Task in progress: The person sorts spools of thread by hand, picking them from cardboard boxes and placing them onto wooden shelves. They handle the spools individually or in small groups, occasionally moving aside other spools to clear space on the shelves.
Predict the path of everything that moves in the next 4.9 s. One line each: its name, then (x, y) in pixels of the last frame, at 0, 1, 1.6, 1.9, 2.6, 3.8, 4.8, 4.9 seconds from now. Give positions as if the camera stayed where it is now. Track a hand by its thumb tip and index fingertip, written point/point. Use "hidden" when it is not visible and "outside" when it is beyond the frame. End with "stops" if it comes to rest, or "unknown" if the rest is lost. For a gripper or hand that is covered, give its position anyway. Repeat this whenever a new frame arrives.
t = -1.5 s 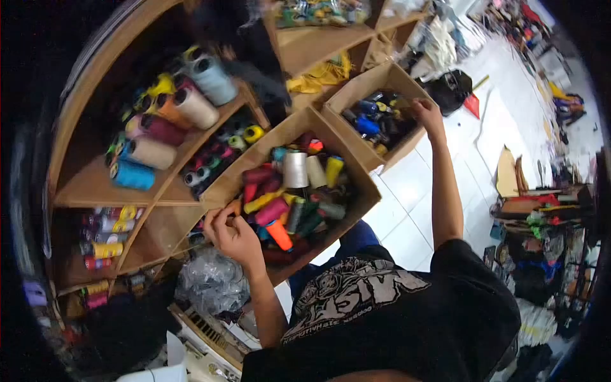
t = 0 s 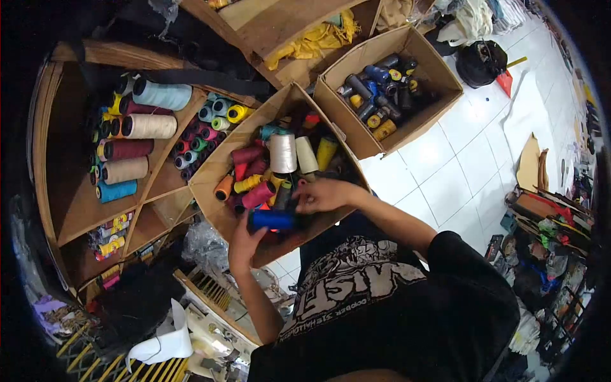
bright blue thread spool: (272, 221) (269, 238) stops
dark brown spool with yellow label: hidden hidden (374, 105) (259, 180) (110, 267) (109, 252) stops
black spool with red logo: hidden (360, 87) (379, 78) (259, 147) (165, 236) (162, 244) (167, 231) (159, 215)
left hand: (267, 230)/(251, 210) (311, 201)/(295, 182) (287, 193)/(278, 175) (238, 256)/(209, 212) (113, 279)/(100, 274) (128, 280)/(119, 270) (167, 242)/(159, 231) (161, 226)/(152, 216)
right hand: (298, 209)/(296, 200) (356, 107)/(377, 106) (393, 73)/(398, 79) (260, 164)/(271, 147) (156, 247)/(159, 240) (151, 253)/(155, 239) (187, 255)/(202, 251) (203, 259)/(208, 252)

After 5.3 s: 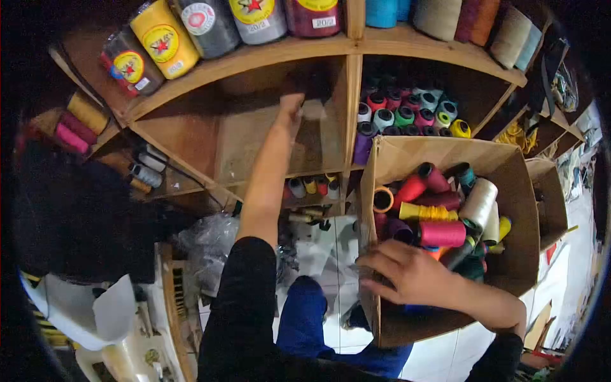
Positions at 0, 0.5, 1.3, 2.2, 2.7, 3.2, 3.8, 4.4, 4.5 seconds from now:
black spool with red logo: (298, 82) (316, 77) hidden hidden hidden hidden hidden hidden hidden
black wrapped thread spool: hidden hidden hidden hidden (533, 189) (543, 192) (571, 185) (552, 202) (557, 201)
blue wrapped thread spool: hidden hidden (592, 193) (530, 186) (552, 188) (572, 178) (512, 199) (573, 188) (576, 189)
left hand: (310, 88)/(300, 73) (320, 71)/(317, 61) (433, 257)/(432, 232) (565, 194)/(561, 187) (557, 197)/(551, 195) (542, 196)/(530, 190) (573, 171)/(564, 168) (556, 189)/(544, 186) (560, 188)/(549, 183)
right hand: (368, 283)/(368, 264) (359, 279)/(358, 262) (567, 256)/(562, 249) (513, 192)/(515, 190) (533, 196)/(534, 200) (555, 205)/(550, 186) (499, 191)/(496, 189) (505, 202)/(506, 204) (503, 216)/(508, 208)

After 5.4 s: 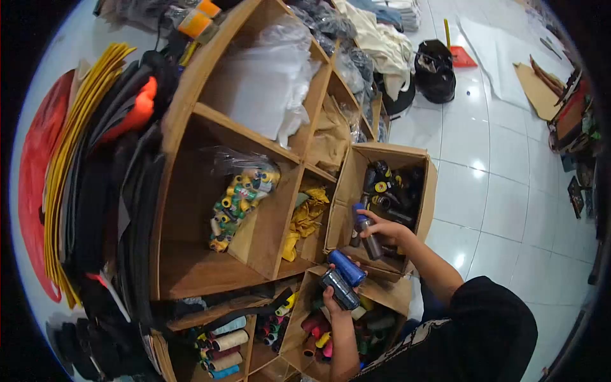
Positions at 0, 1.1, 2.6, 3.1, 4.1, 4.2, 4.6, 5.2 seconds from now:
black wrapped thread spool: (341, 289) outside outside outside (273, 380) stops
blue wrapped thread spool: (347, 267) outside outside outside (265, 377) stops
blue wrapped thread spool: (360, 214) outside outside outside (263, 376) stops
brown wrapped thread spool: (370, 243) outside outside outside (244, 349) (245, 350) (246, 351) (248, 356)
left hand: (330, 290)/(333, 265) outside outside outside outside/(259, 375) stops
right hand: (363, 236)/(358, 213) outside outside outside (234, 347)/(230, 339) (235, 347)/(232, 339) (239, 348)/(235, 339) (242, 354)/(238, 343)

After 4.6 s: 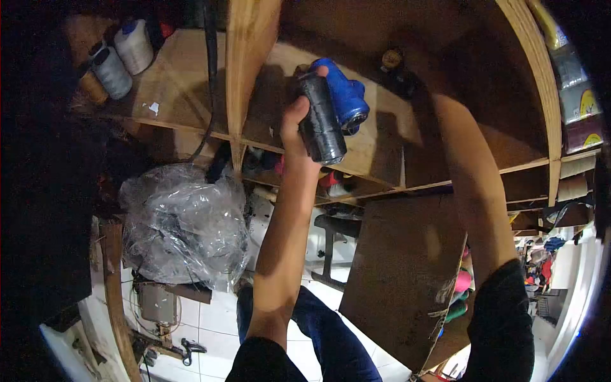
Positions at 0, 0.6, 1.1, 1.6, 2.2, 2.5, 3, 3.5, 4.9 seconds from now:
black wrapped thread spool: (321, 119) (322, 128) (313, 145) (317, 123) (322, 122) (323, 122) (324, 122) (326, 123) (336, 119)
blue wrapped thread spool: (342, 95) (347, 101) (344, 104) (336, 102) (341, 101) (342, 102) (345, 103) (345, 103) (353, 35)
blue wrapped thread spool: (356, 92) (358, 94) (373, 97) (376, 49) stops
left hand: (300, 98)/(323, 70) (306, 106)/(328, 73) (297, 123)/(326, 78) (303, 97)/(312, 77) (312, 96)/(316, 77) (313, 95)/(319, 78) (315, 98)/(319, 80) (318, 99)/(319, 78) (342, 97)/(337, 92)
right hand: (381, 40)/(386, 38) (379, 42)/(385, 42) (354, 85)/(361, 90) (383, 37)/(381, 18) (375, 31)/(377, 14) (376, 29)/(377, 13) (374, 32)/(377, 17) (372, 30)/(375, 16) (351, 23)/(353, 4)

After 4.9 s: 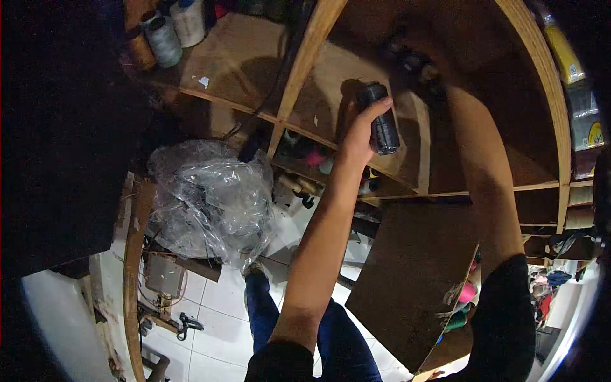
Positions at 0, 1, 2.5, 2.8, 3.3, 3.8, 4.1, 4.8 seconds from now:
black wrapped thread spool: (380, 118) (377, 90) (377, 32) (397, 24) hidden hidden hidden hidden
grey wrapped thread spool: hidden hidden hidden hidden hidden (509, 308) (475, 285) (515, 301)
left hand: (385, 100)/(380, 94) (346, 79)/(371, 76) (362, 84)/(375, 80) (402, 166)/(403, 190) (522, 357)/(511, 362) (526, 316)/(520, 320) (523, 307)/(518, 310) (519, 299)/(515, 292)
right hand: (396, 32)/(399, 15) (396, 119)/(375, 71) (385, 8)/outside (416, 119)/(403, 92) (518, 367)/(518, 361) (508, 316)/(505, 313) (474, 287)/(472, 285) (517, 288)/(510, 285)

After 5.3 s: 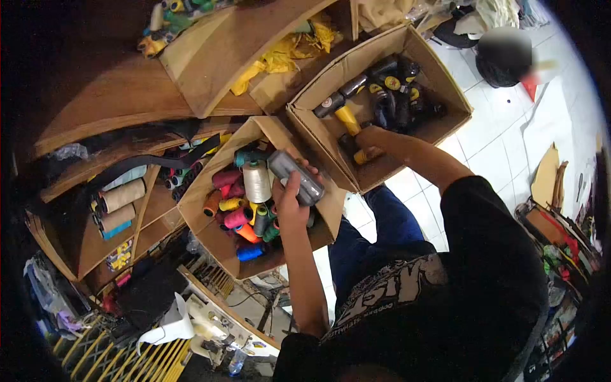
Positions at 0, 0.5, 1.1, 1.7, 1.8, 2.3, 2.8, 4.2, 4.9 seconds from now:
grey wrapped thread spool: (296, 178) (319, 181) (286, 218) (227, 274) (208, 297) (171, 311) (180, 285) (188, 249) (182, 253)
yellow labeled thread spool: (367, 154) (324, 152) (286, 189) (206, 274) (186, 300) (156, 314) (164, 290) (174, 252) (167, 261)
yellow labeled thread spool: (348, 120) (347, 120) (346, 119) (224, 246) (184, 286) (152, 309) (158, 272) hidden (144, 242)
left hand: (295, 172)/(291, 156) (320, 189)/(321, 150) (281, 233)/(276, 196) (223, 285)/(214, 247) (205, 308)/(194, 275) (171, 317)/(161, 301) (179, 290)/(173, 273) (186, 253)/(183, 238) (184, 259)/(176, 247)
right hand: (369, 154)/(368, 147) (336, 135)/(327, 134) (341, 125)/(346, 118) (259, 226)/(236, 192) (212, 269)/(190, 233) (169, 299)/(157, 290) (163, 264)/(163, 252) (132, 187)/(127, 186) (170, 249)/(169, 238)

